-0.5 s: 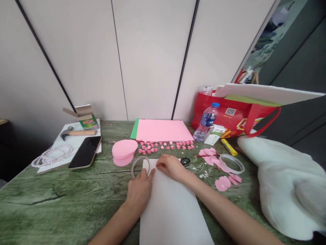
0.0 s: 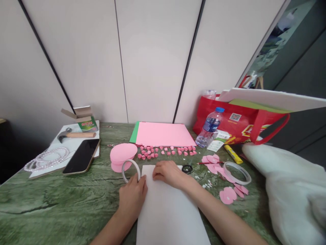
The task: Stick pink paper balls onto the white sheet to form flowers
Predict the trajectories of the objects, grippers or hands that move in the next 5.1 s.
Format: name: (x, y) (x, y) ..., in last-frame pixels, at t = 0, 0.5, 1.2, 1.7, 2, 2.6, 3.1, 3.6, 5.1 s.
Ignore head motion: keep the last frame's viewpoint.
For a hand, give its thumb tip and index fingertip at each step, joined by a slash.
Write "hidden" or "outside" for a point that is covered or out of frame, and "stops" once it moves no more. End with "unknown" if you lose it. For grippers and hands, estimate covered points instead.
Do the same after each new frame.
right hand: (155, 177)/(155, 178) (159, 181)/(155, 180) (156, 175)/(157, 177) (156, 177)/(157, 177) (158, 174)/(157, 175) (155, 176)/(156, 176) (155, 178)/(156, 177) (157, 171)/(160, 174) (155, 159)/(153, 154)

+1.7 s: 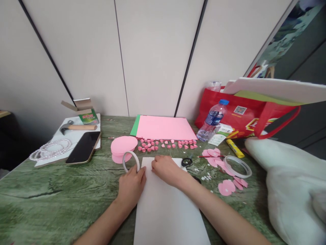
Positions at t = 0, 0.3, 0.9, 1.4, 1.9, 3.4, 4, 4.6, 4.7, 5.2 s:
pink paper ball: hidden hidden hidden hidden hidden (155, 148) (156, 148) (158, 162) stops
right hand: (155, 169)/(155, 169) (157, 166)/(156, 168) (153, 168)/(155, 169) (154, 170)/(155, 169) (155, 163)/(158, 167) (154, 152)/(152, 147) (157, 150)/(155, 148) (160, 164)/(155, 162) (159, 165)/(155, 163) (157, 165)/(153, 164)

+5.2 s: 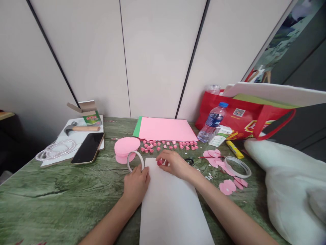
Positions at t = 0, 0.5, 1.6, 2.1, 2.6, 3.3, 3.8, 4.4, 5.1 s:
pink paper ball: (159, 163) (165, 143) hidden hidden hidden hidden hidden hidden hidden
pink paper ball: hidden hidden hidden hidden (146, 140) (158, 164) (157, 167) stops
right hand: (161, 165)/(157, 164) (167, 146)/(165, 143) (148, 141)/(147, 141) (149, 139)/(148, 140) (150, 142)/(147, 142) (162, 161)/(157, 166) (160, 164)/(154, 167) (158, 170)/(155, 169) (157, 171)/(154, 169)

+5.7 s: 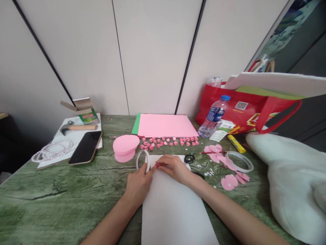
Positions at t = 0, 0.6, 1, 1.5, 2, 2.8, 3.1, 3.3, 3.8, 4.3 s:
white tape roll: (143, 161) (142, 161) (144, 161) (144, 160) (143, 160) (143, 158) (143, 156) (139, 155) (139, 158) (140, 159)
black-handled scissors: (188, 167) (188, 167) (188, 167) (188, 167) (188, 167) (188, 167) (186, 167) (186, 167) (190, 161) (170, 160)
left hand: (148, 174)/(156, 166) (148, 173)/(155, 165) (147, 174)/(156, 166) (147, 173)/(155, 165) (147, 173)/(156, 164) (142, 167)/(140, 150) (141, 162)/(136, 147) (141, 161)/(135, 146) (145, 165)/(138, 149) (147, 164)/(143, 157)
right hand: (159, 167)/(156, 166) (159, 167)/(155, 165) (158, 167)/(155, 166) (158, 168)/(156, 166) (159, 169)/(154, 163) (164, 160)/(160, 157) (193, 167)/(182, 166) (195, 169)/(182, 167) (195, 162)/(185, 156) (178, 165)/(166, 156)

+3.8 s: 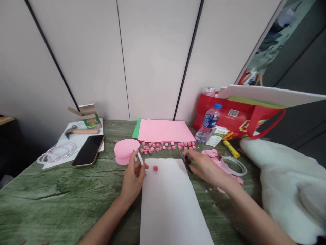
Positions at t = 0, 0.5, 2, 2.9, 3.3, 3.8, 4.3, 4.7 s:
white tape roll: (140, 160) (141, 160) (147, 161) (148, 161) (149, 162) (149, 162) (148, 168) (146, 172)
black-handled scissors: (186, 163) (168, 162) (163, 160) (163, 159) (163, 158) (163, 159) (162, 163) (161, 162)
left hand: (144, 166)/(139, 151) (146, 165)/(143, 158) (151, 169)/(152, 161) (150, 170)/(150, 161) (151, 170)/(152, 159) (152, 171)/(154, 160) (146, 167)/(143, 155) (148, 166)/(147, 166)
right hand: (191, 165)/(182, 158) (175, 167)/(164, 158) (169, 163)/(157, 158) (168, 161)/(158, 158) (169, 160)/(160, 158) (169, 161)/(160, 158) (171, 165)/(158, 162) (166, 164)/(158, 160)

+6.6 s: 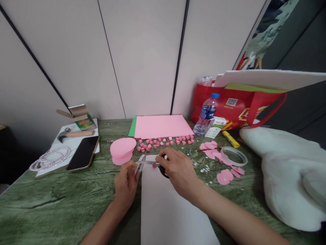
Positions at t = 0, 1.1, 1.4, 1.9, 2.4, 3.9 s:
white tape roll: (140, 167) (143, 172) (144, 171) (145, 173) (143, 173) (140, 170)
black-handled scissors: (154, 163) (157, 169) (157, 169) (154, 168) (154, 168) (184, 162)
left hand: (135, 165)/(137, 170) (139, 169)/(138, 169) (141, 171)/(144, 171) (142, 171)/(145, 181) (139, 172)/(141, 175) (139, 162)/(142, 160)
right hand: (166, 160)/(159, 163) (169, 177)/(157, 167) (166, 175)/(158, 170) (164, 172)/(157, 168) (160, 166)/(157, 168) (143, 161)/(143, 160)

